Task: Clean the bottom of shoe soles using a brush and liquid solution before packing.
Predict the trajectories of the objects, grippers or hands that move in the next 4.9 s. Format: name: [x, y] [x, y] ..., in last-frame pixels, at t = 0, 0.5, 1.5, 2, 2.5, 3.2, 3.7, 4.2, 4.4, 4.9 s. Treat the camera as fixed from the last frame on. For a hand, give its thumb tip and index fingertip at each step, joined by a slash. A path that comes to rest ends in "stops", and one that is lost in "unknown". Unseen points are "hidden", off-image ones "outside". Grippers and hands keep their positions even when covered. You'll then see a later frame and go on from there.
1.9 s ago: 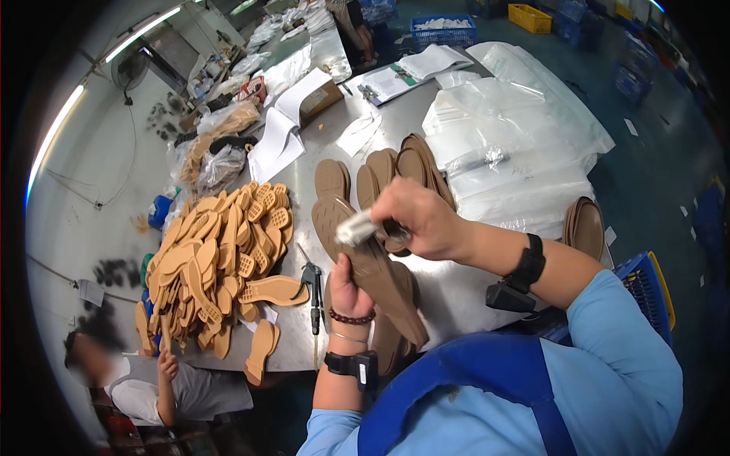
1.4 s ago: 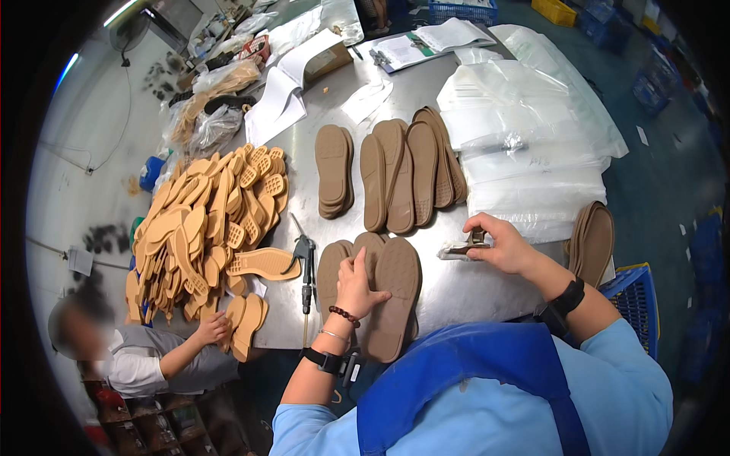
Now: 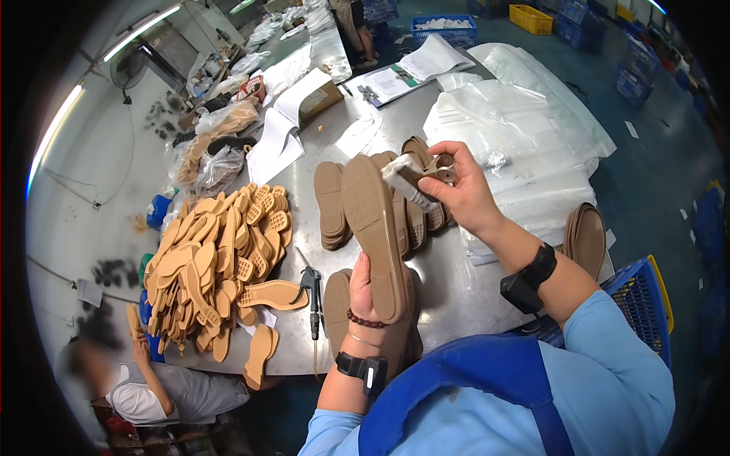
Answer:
cloth-wrapped metal brush tool: [417, 179] [446, 271] [459, 239] [434, 226] [379, 252] [432, 192] [464, 224] [467, 224] [439, 225] [400, 228]
brown shoe sole: [375, 236] [332, 259] [390, 315] [390, 315] [390, 315] [390, 315] hidden hidden hidden hidden
brown shoe sole: [390, 171] [390, 171] [390, 171] [378, 208] [376, 228] [386, 283] [397, 315] stops
brown shoe sole: hidden hidden hidden hidden [368, 185] [368, 185] [368, 185] [384, 199] [354, 189] [321, 212]
left hand: [357, 254]/[380, 240] [360, 284]/[345, 256] [368, 236]/[355, 224] [382, 253]/[383, 220] [392, 285]/[382, 248] [378, 317]/[349, 274] [374, 268]/[367, 249] [386, 233]/[385, 226] [377, 238]/[371, 226] [375, 257]/[357, 232]
right hand: [420, 187]/[427, 158] [453, 277]/[447, 252] [463, 238]/[465, 214] [441, 231]/[446, 203] [393, 250]/[381, 231] [433, 197]/[440, 174] [467, 226]/[471, 205] [466, 229]/[473, 205] [441, 230]/[447, 203] [410, 237]/[408, 213]

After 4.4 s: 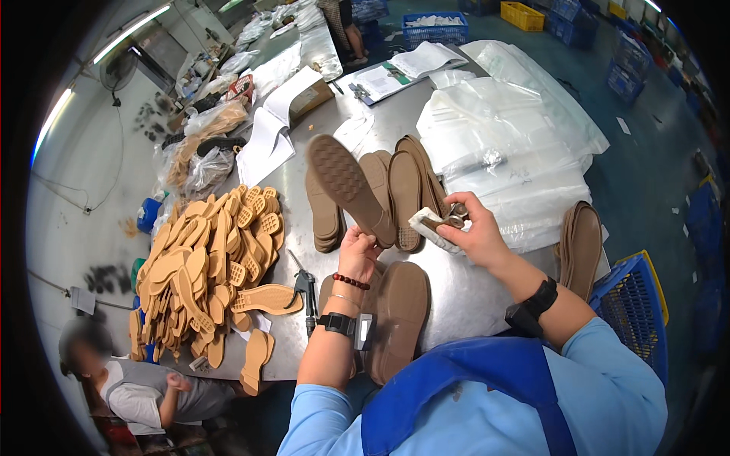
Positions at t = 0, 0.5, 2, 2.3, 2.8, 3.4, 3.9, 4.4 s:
cloth-wrapped metal brush tool: [438, 226] [399, 231] [440, 254] [452, 237] [360, 258] [390, 239] [364, 273] [399, 213]
brown shoe sole: [351, 190] [321, 215] [427, 290] stops
brown shoe sole: [375, 177] [375, 177] [375, 177] [360, 194] [326, 207] [320, 285] [335, 331] [335, 297]
left hand: [373, 239]/[367, 226] [373, 260]/[355, 234] [371, 226]/[356, 215] [382, 229]/[374, 215] [373, 284]/[358, 239] [351, 333]/[351, 280] [339, 331]/[346, 283] [339, 319]/[324, 285]
right hand: [440, 231]/[446, 204] [409, 239]/[407, 215] [446, 263]/[439, 241] [456, 245]/[452, 221] [381, 259]/[368, 243] [402, 236]/[395, 204] [376, 271]/[368, 231] [402, 212]/[410, 189]

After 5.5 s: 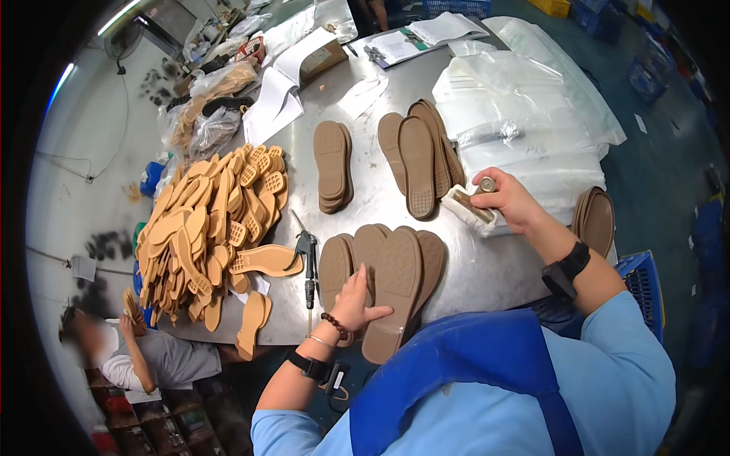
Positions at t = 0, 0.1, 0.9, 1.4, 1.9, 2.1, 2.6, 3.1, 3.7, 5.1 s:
cloth-wrapped metal brush tool: [471, 206] [488, 203] [491, 158] [381, 137] [378, 146] [392, 138] [353, 180] [347, 177] [361, 222] [386, 212]
brown shoe sole: [417, 166] [417, 166] [386, 136] [344, 167] [349, 216] [350, 241] [331, 258] [354, 274] [337, 294] [308, 290]
left hand: [388, 312]/[361, 263] [374, 311]/[359, 259] [378, 160]/[379, 137] [331, 186]/[350, 172] [341, 228]/[355, 223] [338, 253]/[347, 229] [327, 278]/[346, 256] [338, 292]/[352, 253] [326, 303]/[332, 243] [303, 284]/[287, 252]
right hand: [473, 199]/[474, 183] [489, 198]/[489, 180] [491, 152]/[496, 141] [388, 153]/[393, 129] [384, 148]/[389, 122] [389, 141]/[397, 117] [360, 185]/[360, 152] [357, 187]/[359, 157] [376, 236]/[381, 216] [386, 200]/[389, 189]

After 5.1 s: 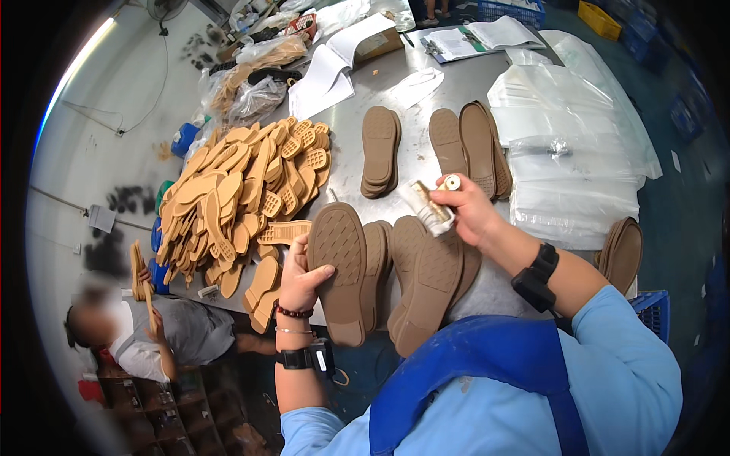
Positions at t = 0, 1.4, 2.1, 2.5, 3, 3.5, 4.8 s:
cloth-wrapped metal brush tool: [432, 205] [429, 167] [440, 193] [416, 237] [410, 182] [394, 218] [428, 232]
brown shoe sole: [340, 271] [359, 247] stops
brown shoe sole: [448, 144] [441, 151] [419, 217] [423, 223] [408, 264] [419, 282] [319, 236]
left hand: [336, 265]/[323, 230] [420, 214]/[423, 168] [402, 245]/[400, 208] [422, 259]/[414, 217] [402, 284]/[394, 225] [402, 271]/[393, 223] [304, 253]/[292, 191]
right hand: [435, 193]/[438, 183] [435, 171]/[442, 147] [451, 186]/[450, 170] [425, 244]/[434, 209] [411, 188]/[424, 157] [399, 236]/[413, 197] [423, 219]/[426, 197]

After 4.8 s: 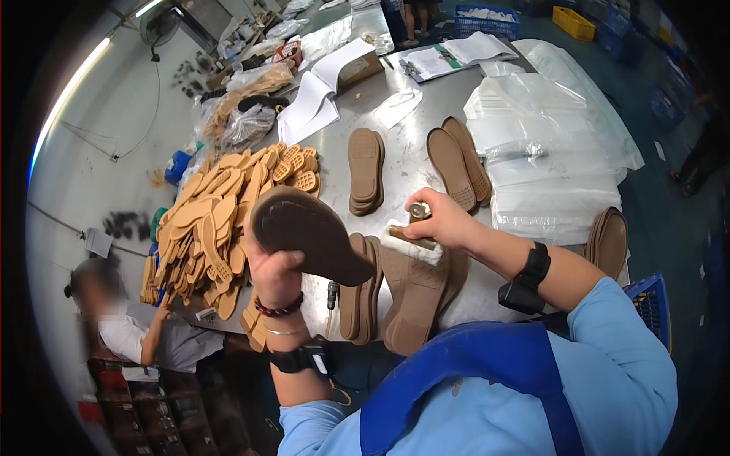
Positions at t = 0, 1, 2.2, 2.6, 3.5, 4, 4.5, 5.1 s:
cloth-wrapped metal brush tool: [412, 238] [491, 183] [410, 221] [422, 180] [425, 220] [444, 139] [441, 166] [466, 182]
brown shoe sole: [310, 236] hidden [340, 266] [340, 266] [340, 266] [340, 266] [340, 266] hidden
brown shoe sole: [451, 168] [446, 168] [364, 176] [376, 178] [385, 177] [390, 192] [392, 209] [341, 277]
left hand: [298, 260]/[286, 205] [464, 185]/[439, 158] [335, 188]/[365, 160] [344, 191]/[379, 164] [363, 190]/[395, 178] [387, 237]/[385, 214] [365, 249]/[373, 232] [338, 292]/[326, 270]
right hand: [406, 227]/[408, 207] [496, 177]/[506, 171] [416, 224]/[426, 198] [426, 185]/[441, 161] [430, 227]/[436, 195] [442, 139]/[456, 118] [443, 154]/[445, 139] [470, 172]/[474, 168]

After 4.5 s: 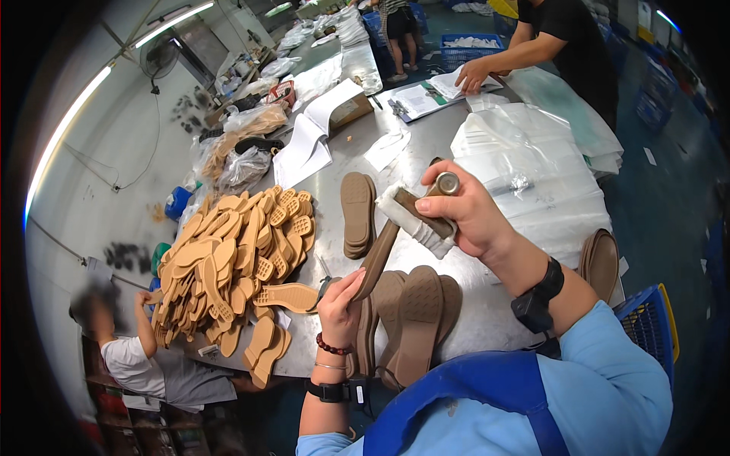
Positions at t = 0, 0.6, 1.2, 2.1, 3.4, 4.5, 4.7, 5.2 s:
cloth-wrapped metal brush tool: [419, 217] [451, 222] [447, 224] [410, 222] [438, 217] [420, 219] [430, 216] [376, 280]
brown shoe sole: [378, 256] [337, 318] [334, 303] stops
brown shoe sole: [443, 188] [443, 188] [430, 180] [403, 198] [405, 309] stops
brown shoe sole: hidden hidden [443, 179] [443, 179] [429, 195] [362, 271] [342, 285] [344, 292]
left hand: [356, 294]/[362, 278] [334, 332]/[322, 311] [407, 219]/[405, 217] [416, 239]/[403, 209] [360, 272]/[358, 259] [353, 284]/[365, 249] [335, 305]/[346, 270] [324, 286]/[341, 276]
right hand: [420, 206]/[421, 190] [455, 212]/[458, 207] [448, 209]/[456, 207] [422, 223]/[421, 206] [434, 205]/[447, 197] [418, 209]/[427, 187] [427, 207]/[436, 185] [380, 285]/[373, 246]

